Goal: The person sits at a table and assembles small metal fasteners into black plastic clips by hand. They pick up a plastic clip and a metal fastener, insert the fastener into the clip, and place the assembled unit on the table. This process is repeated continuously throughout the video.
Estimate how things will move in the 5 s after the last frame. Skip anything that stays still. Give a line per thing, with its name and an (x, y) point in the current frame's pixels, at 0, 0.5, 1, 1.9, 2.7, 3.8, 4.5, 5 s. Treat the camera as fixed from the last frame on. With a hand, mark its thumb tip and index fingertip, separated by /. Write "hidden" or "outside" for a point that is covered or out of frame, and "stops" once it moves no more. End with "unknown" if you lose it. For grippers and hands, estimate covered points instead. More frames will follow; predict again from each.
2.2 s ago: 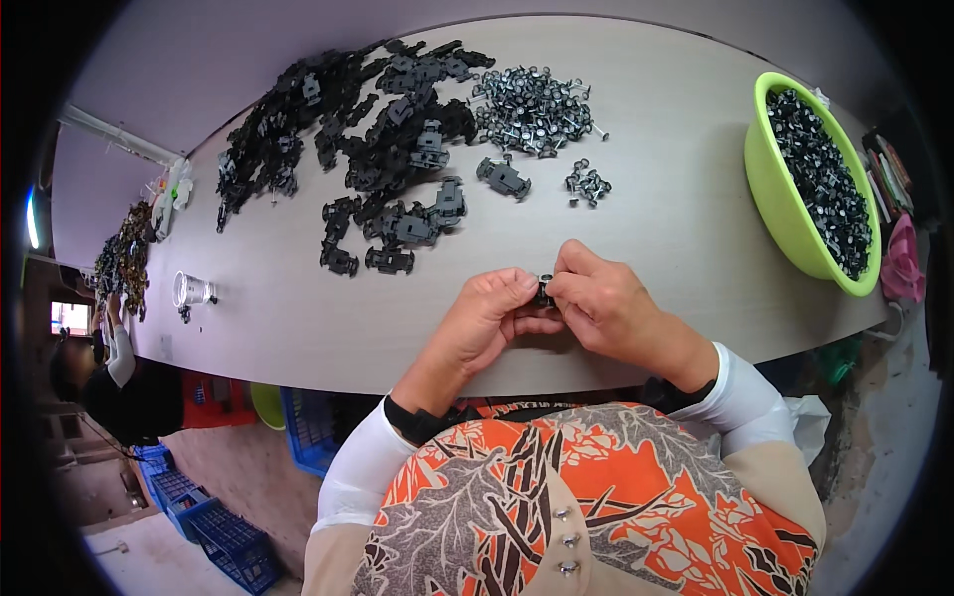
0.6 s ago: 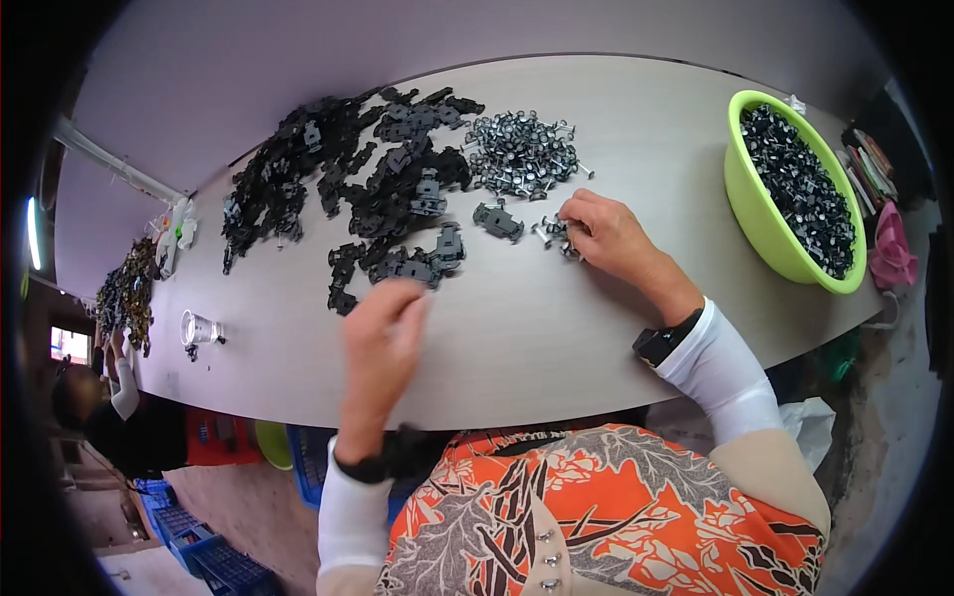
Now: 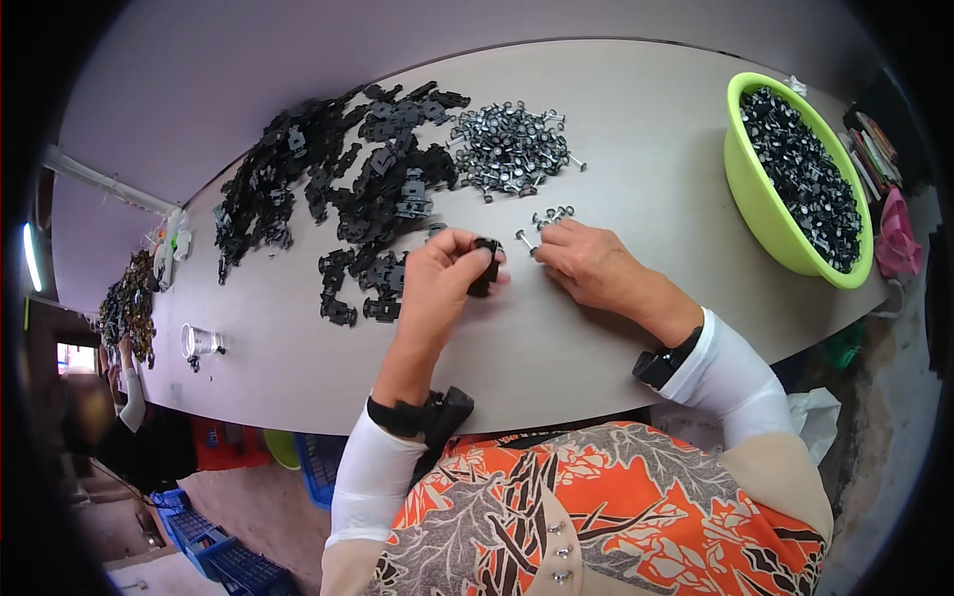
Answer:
lime green plastic basin: (797, 179) (797, 179) (797, 179) (797, 179) (780, 177) (748, 111) (751, 108) (745, 94)
black plastic clip: (484, 265) (512, 308) (512, 314) (521, 300) (531, 291) stops
left hand: (487, 252)/(487, 253) (520, 287)/(525, 285) (518, 298)/(523, 295) (494, 284)/(493, 269) (591, 290)/(599, 264) (691, 263)/(669, 149) (642, 212)/(607, 132) (682, 365)/(720, 293)
right hand: (557, 266)/(553, 265) (582, 279)/(575, 267) (586, 299)/(575, 275) (633, 246)/(644, 219) (854, 247)/(858, 226) (820, 185)/(846, 151) (820, 185)/(844, 150) (817, 173)/(839, 136)

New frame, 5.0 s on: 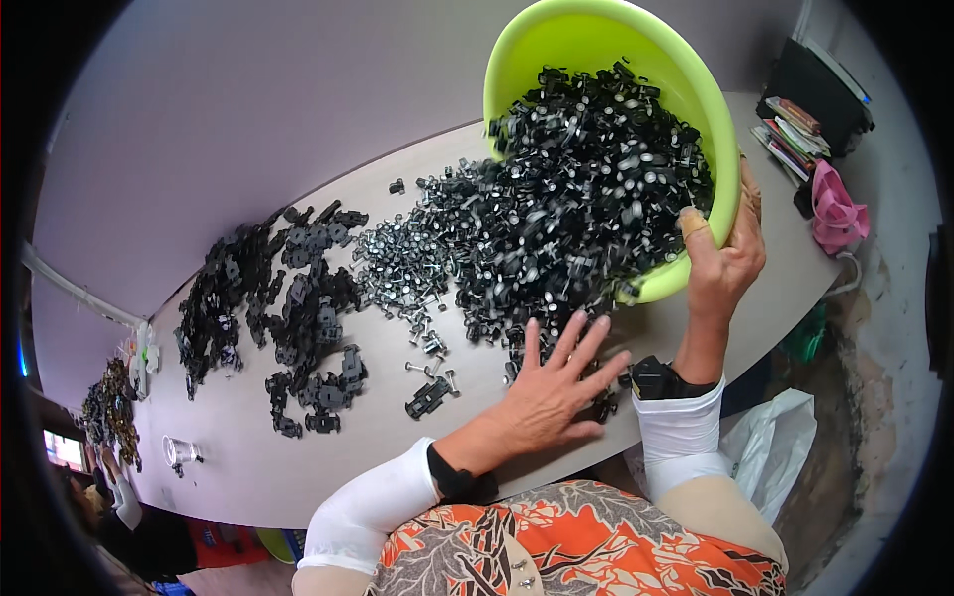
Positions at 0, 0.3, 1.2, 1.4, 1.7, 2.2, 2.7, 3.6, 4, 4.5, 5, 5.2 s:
lime green plastic basin: (611, 149) (627, 144) (710, 184) (724, 174) stops
black plastic clip: (429, 396) (429, 396) (429, 396) (429, 396) (429, 396) (429, 396) (426, 394) (422, 391) (404, 392) (425, 396) stops
left hand: (601, 430)/(623, 356) (587, 378)/(592, 338) (570, 371)/(571, 334) (578, 371)/(575, 341) (487, 408)/(486, 373) (540, 369)/(522, 350) (495, 375)/(486, 348) (412, 411)/(401, 398) (404, 404)/(393, 378) (435, 402)/(425, 381) (395, 403)/(384, 386) (414, 408)/(406, 386)
right hand: (695, 211)/(717, 158) (710, 212)/(729, 159) (781, 233)/(780, 221) (792, 223)/(786, 214) (759, 260)/(763, 258) (574, 330)/(585, 272) (576, 292)/(558, 238) (455, 350)/(442, 353) (474, 347)/(459, 343) (512, 218)/(508, 213) (557, 379)/(559, 370) (552, 368)/(550, 366)

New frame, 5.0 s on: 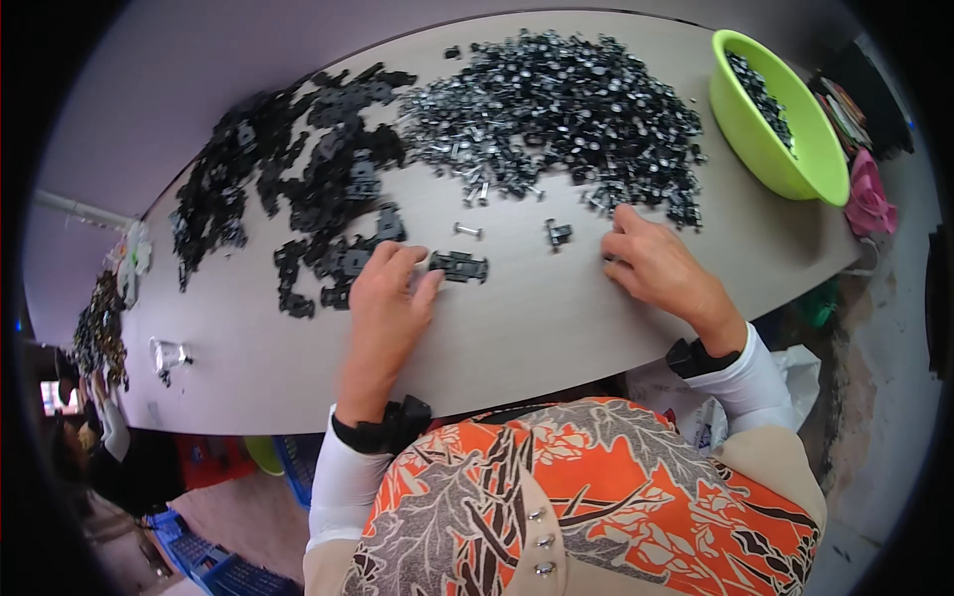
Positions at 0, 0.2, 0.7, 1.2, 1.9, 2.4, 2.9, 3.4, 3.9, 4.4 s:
black plastic clip: (458, 267) (463, 268) (468, 248) (456, 262) (448, 288) (463, 304) (470, 310) (475, 293) (477, 288) (471, 294)
metal pin fastener with round ends: hidden hidden (507, 252) (501, 253) (480, 288) (484, 301) (488, 311) (495, 286) (495, 284) hidden
metal fastener with black block: (558, 234) (558, 234) (558, 234) (558, 234) (558, 234) (558, 234) (558, 234) (545, 265) (537, 264) (478, 288)
left hand: (434, 275)/(424, 254) (455, 282)/(450, 255) (478, 279)/(472, 237) (453, 262)/(447, 252) (454, 279)/(447, 265) (457, 272)/(465, 287) (464, 279)/(474, 293) (460, 275)/(477, 276) (454, 271)/(478, 271) (451, 274)/(481, 279)
right hand: (617, 267)/(620, 257) (612, 254)/(610, 251) (523, 266)/(499, 247) (514, 270)/(492, 251) (497, 296)/(470, 275) (498, 300)/(471, 286) (497, 315)/(475, 295) (557, 267)/(552, 263) (553, 265)/(537, 261) (500, 292)/(484, 290)

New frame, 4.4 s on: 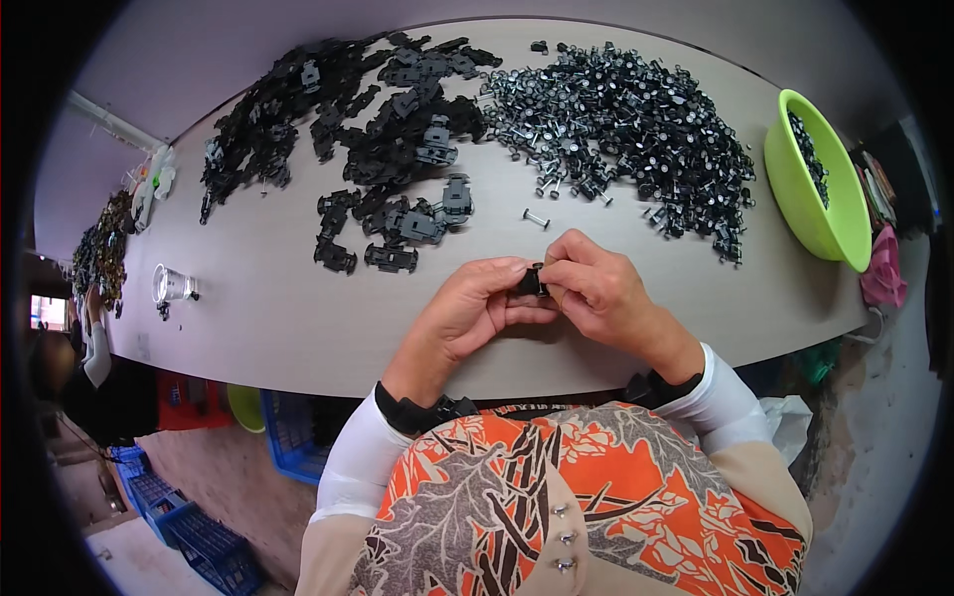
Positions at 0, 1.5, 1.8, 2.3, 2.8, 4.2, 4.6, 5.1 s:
black plastic clip: (529, 282) (336, 430) hidden hidden hidden hidden hidden hidden
black plastic clip: (391, 258) (391, 258) (391, 258) (413, 277) (475, 230) (527, 280) (528, 265) (542, 262)
metal fastener with black block: (540, 277) (347, 430) hidden hidden hidden hidden hidden hidden
metal pin fastener with round ends: (535, 219) (544, 224) (540, 231) (546, 238) (539, 237) hidden (546, 258) hidden
metal fastener with black block: hidden hidden hidden hidden hidden hidden (591, 188) (559, 250)
left hand: (514, 257)/(540, 269) (326, 424)/(315, 430) (373, 286)/(368, 276) (403, 298)/(406, 267) (482, 230)/(475, 199) (522, 234)/(530, 256) (519, 234)/(532, 249) (525, 235)/(551, 248)
right hand: (559, 285)/(547, 280) (552, 235)/(544, 221) (551, 242)/(535, 222) (557, 251)/(546, 233) (542, 252)/(533, 227) (539, 292)/(529, 264) (596, 197)/(596, 189) (584, 255)/(571, 249)

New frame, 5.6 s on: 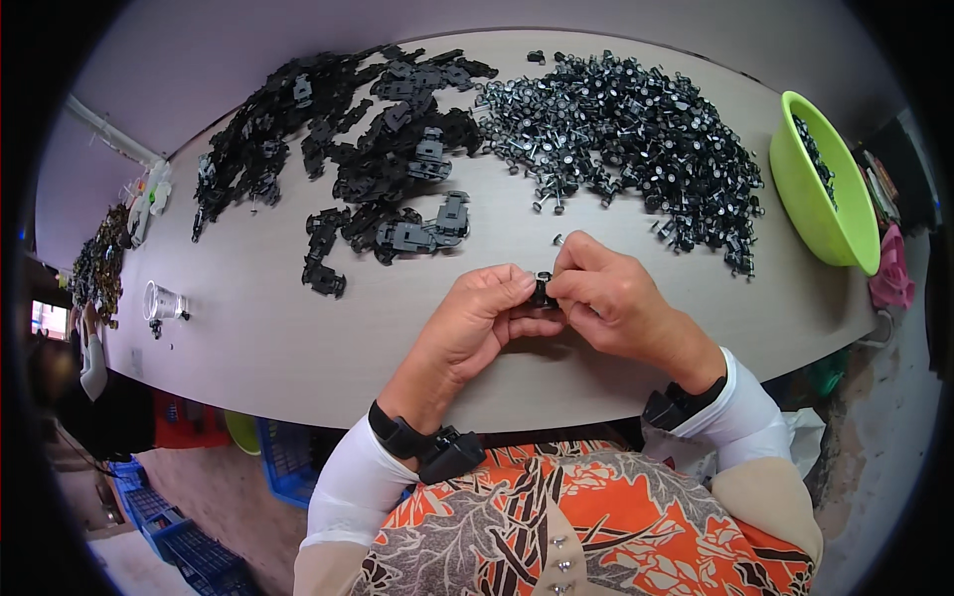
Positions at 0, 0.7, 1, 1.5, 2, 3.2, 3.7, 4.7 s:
black plastic clip: (540, 292) (458, 351) (332, 466) hidden hidden hidden hidden hidden
black plastic clip: (453, 216) (453, 216) (453, 216) (457, 202) (503, 247) (536, 288) (513, 275) (527, 281)
metal fastener with black block: (544, 286) (476, 353) (347, 465) hidden hidden hidden hidden hidden
metal pin fastener with round ends: hidden (567, 247) (560, 257) (568, 250) (575, 246) (550, 285) (530, 273) (545, 281)
left hand: (526, 273)/(538, 290) (448, 348)/(419, 347) (331, 470)/(316, 469) (453, 218)/(439, 194) (509, 266)/(514, 221) (535, 268)/(535, 279) (508, 247)/(515, 256) (521, 262)/(532, 260)
right hand: (568, 299)/(563, 298) (587, 262)/(570, 242) (573, 265)/(564, 253) (572, 264)/(565, 242) (577, 262)/(570, 238) (551, 305)/(539, 268) (604, 242)/(596, 227) (622, 252)/(619, 253)

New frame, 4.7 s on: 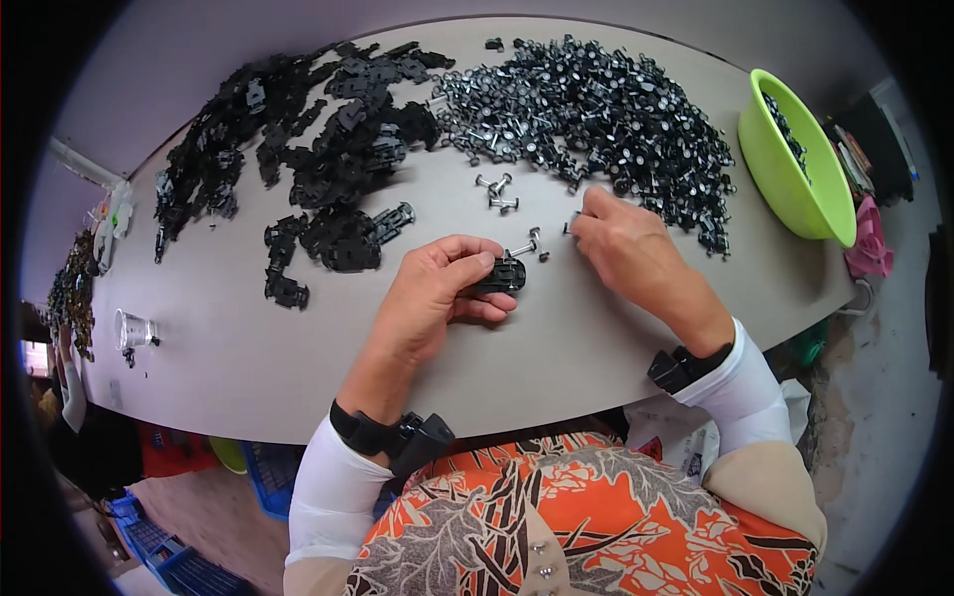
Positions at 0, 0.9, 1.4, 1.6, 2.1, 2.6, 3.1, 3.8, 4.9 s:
black plastic clip: (495, 276) (512, 285) (513, 291) (513, 299) (436, 373) hidden hidden hidden hidden
black plastic clip: (391, 222) (391, 222) (391, 222) (391, 222) (391, 222) (391, 222) (376, 249) (389, 285) (513, 259)
metal fastener with black block: (572, 228) (532, 282) (516, 286) (516, 294) (459, 373) hidden hidden hidden hidden
metal pin fastener with round ends: hidden hidden hidden hidden hidden (559, 251) (563, 250) (558, 250) (535, 279)
left hand: (487, 257)/(499, 254) (490, 247)/(528, 263) (496, 273)/(507, 288) (499, 279)/(498, 299) (433, 368)/(406, 365) (301, 421)/(292, 428) (358, 264)/(355, 241) (342, 288)/(323, 293) (521, 261)/(529, 225)
right hand: (592, 238)/(589, 239) (558, 281)/(548, 277) (537, 301)/(538, 297) (533, 313)/(536, 309) (540, 311)/(516, 287) (556, 263)/(547, 241) (560, 267)/(555, 244) (565, 265)/(554, 240) (544, 290)/(533, 265)

